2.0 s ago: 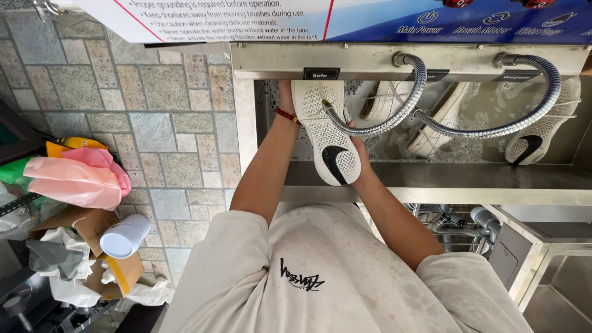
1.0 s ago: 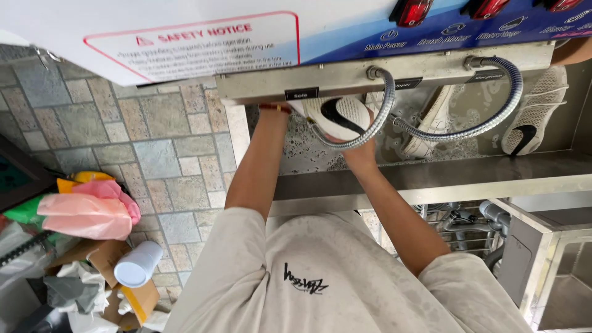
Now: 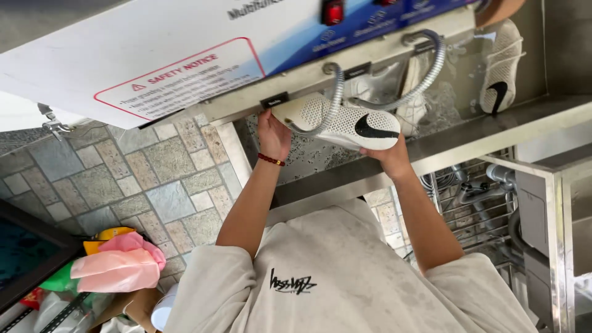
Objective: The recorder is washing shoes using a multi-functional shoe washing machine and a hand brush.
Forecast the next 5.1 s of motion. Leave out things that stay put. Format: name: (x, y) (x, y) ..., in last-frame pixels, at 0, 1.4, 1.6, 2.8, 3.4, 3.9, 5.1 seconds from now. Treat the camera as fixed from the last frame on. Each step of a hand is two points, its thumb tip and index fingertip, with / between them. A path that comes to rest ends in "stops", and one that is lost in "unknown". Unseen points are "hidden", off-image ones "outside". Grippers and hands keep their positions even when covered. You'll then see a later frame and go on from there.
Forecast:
white sneaker with black swoosh: (340, 123) (427, 84) (428, 85) (431, 93) (436, 88) (449, 64) (427, 70)
flexible metal hose: (424, 85) (543, 51) (580, 40) (536, 35) (506, 45) (492, 65) (492, 65)
left hand: (265, 109)/(278, 98) (459, 106)/(446, 109) (487, 81)/(475, 88) (501, 62)/(493, 72) (497, 64)/(490, 73) (393, 89)/(376, 79) (343, 70)/(351, 62)
right hand: (361, 150)/(368, 124) (454, 93)/(455, 71) (455, 97)/(457, 71) (452, 105)/(455, 78) (456, 99)/(458, 71) (477, 77)/(475, 51) (469, 53)/(467, 35)

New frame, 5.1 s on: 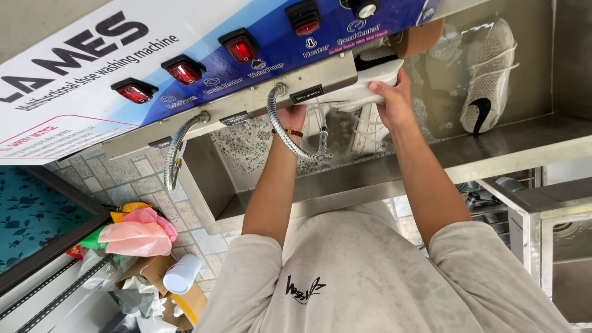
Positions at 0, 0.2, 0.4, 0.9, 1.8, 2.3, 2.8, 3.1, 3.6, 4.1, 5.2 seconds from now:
white sneaker with black swoosh: (352, 90) (352, 86) (354, 84) (360, 82) (363, 78) (336, 102) (338, 103) (346, 98) (360, 90) (358, 85) (337, 93)
left hand: (277, 87)/(286, 79) (274, 88)/(284, 79) (260, 95)/(281, 80) (270, 91)/(282, 78) (248, 103)/(263, 88) (246, 94)/(262, 81) (241, 105)/(257, 83) (249, 106)/(269, 87) (267, 89)/(281, 72) (266, 80)/(282, 61) (260, 96)/(275, 78)
right hand: (371, 83)/(380, 56) (369, 90)/(378, 61) (369, 95)/(375, 64) (364, 97)/(375, 63) (340, 92)/(352, 62) (335, 105)/(352, 68) (341, 106)/(356, 71) (353, 115)/(373, 72) (362, 108)/(386, 68) (350, 94)/(374, 65) (328, 96)/(350, 69)

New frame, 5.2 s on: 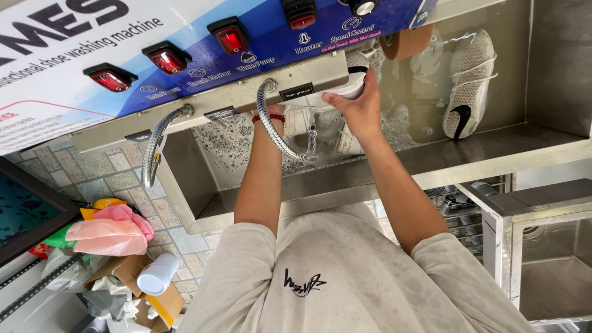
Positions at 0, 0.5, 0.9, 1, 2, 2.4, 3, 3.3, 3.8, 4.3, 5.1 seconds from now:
white sneaker with black swoosh: (330, 93) (338, 90) (355, 98) (364, 95) (317, 103) (311, 105) (297, 106) (289, 109) stops
left hand: (251, 94)/(266, 77) (254, 87)/(269, 70) (275, 78)/(288, 67) (279, 73)/(295, 62) (222, 96)/(237, 76) (223, 92)/(241, 72) (211, 98)/(227, 78) (212, 104)/(222, 90) (220, 103)/(227, 92) (214, 109)/(222, 100) (203, 110)/(218, 89)
right hand: (324, 93)/(347, 68) (335, 97)/(357, 72) (365, 121)/(395, 86) (372, 119)/(404, 85) (318, 105)/(335, 69) (324, 97)/(338, 66) (310, 101)/(318, 79) (299, 100)/(306, 81) (306, 95)/(309, 80) (294, 97)/(303, 81) (308, 111)/(311, 87)

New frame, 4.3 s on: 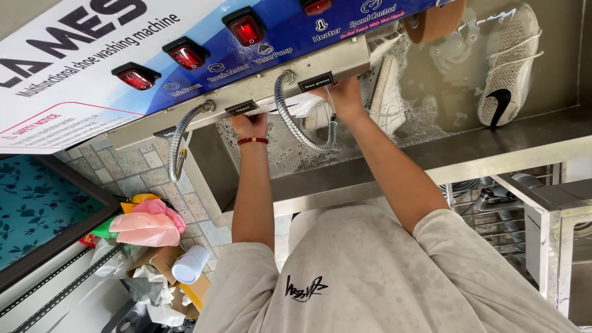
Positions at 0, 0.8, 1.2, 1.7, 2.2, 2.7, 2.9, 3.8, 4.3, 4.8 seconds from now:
white sneaker with black swoosh: (298, 105) (300, 102) (302, 103) (283, 110) (287, 112) (342, 88) (356, 89) (373, 84) (384, 93) (367, 101)
left hand: (227, 104)/(235, 95) (217, 105)/(231, 84) (220, 107)/(236, 82) (223, 119)/(227, 104) (227, 114)/(235, 95) (259, 77)/(273, 66) (270, 71)/(284, 58) (295, 69)/(303, 65) (304, 64)/(321, 55) (290, 76)/(303, 68)
right hand: (305, 90)/(314, 73) (319, 104)/(323, 79) (321, 100)/(327, 70) (302, 108)/(307, 78) (313, 112)/(321, 79) (350, 106)/(380, 60) (364, 107)/(400, 64) (383, 109)/(418, 79) (399, 126)/(438, 87) (386, 132)/(421, 93)

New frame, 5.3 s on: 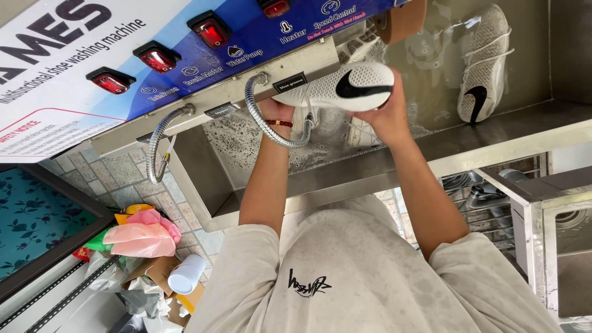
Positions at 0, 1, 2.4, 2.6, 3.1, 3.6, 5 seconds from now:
white sneaker with black swoosh: (335, 90) (332, 87) (316, 94) (316, 92) (332, 94) (348, 100) (229, 169)
left hand: (261, 80)/(274, 69) (261, 83)/(271, 76) (247, 91)/(256, 81) (246, 96)/(254, 84) (266, 103)/(270, 98) (281, 81)/(292, 76) (182, 140)/(192, 133)
right hand: (347, 113)/(376, 68) (339, 98)/(362, 58) (327, 88)/(341, 55) (332, 95)/(348, 52) (368, 97)/(376, 59) (388, 110)/(391, 93) (248, 188)/(243, 159)

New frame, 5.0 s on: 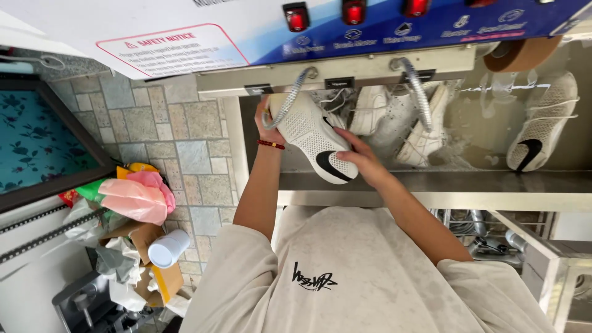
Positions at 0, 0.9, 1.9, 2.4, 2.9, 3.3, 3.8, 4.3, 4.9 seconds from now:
white sneaker with black swoosh: (312, 137) (286, 145) (302, 133) (286, 124) (274, 124) (275, 126) (269, 112) (262, 96) (274, 98)
left hand: (266, 99)/(279, 94) (257, 91)/(273, 85) (262, 92)/(271, 84) (262, 72)/(274, 66) (261, 77)/(274, 78) (263, 75)/(275, 75) (256, 60)/(271, 62) (249, 60)/(267, 60) (256, 70)/(274, 66)
right hand: (340, 157)/(335, 129) (353, 166)/(393, 157) (328, 158)/(347, 126) (275, 163)/(298, 130) (267, 164)/(289, 141) (264, 164)/(287, 142) (257, 145)/(281, 120) (223, 100)/(265, 76) (251, 74)/(262, 72)

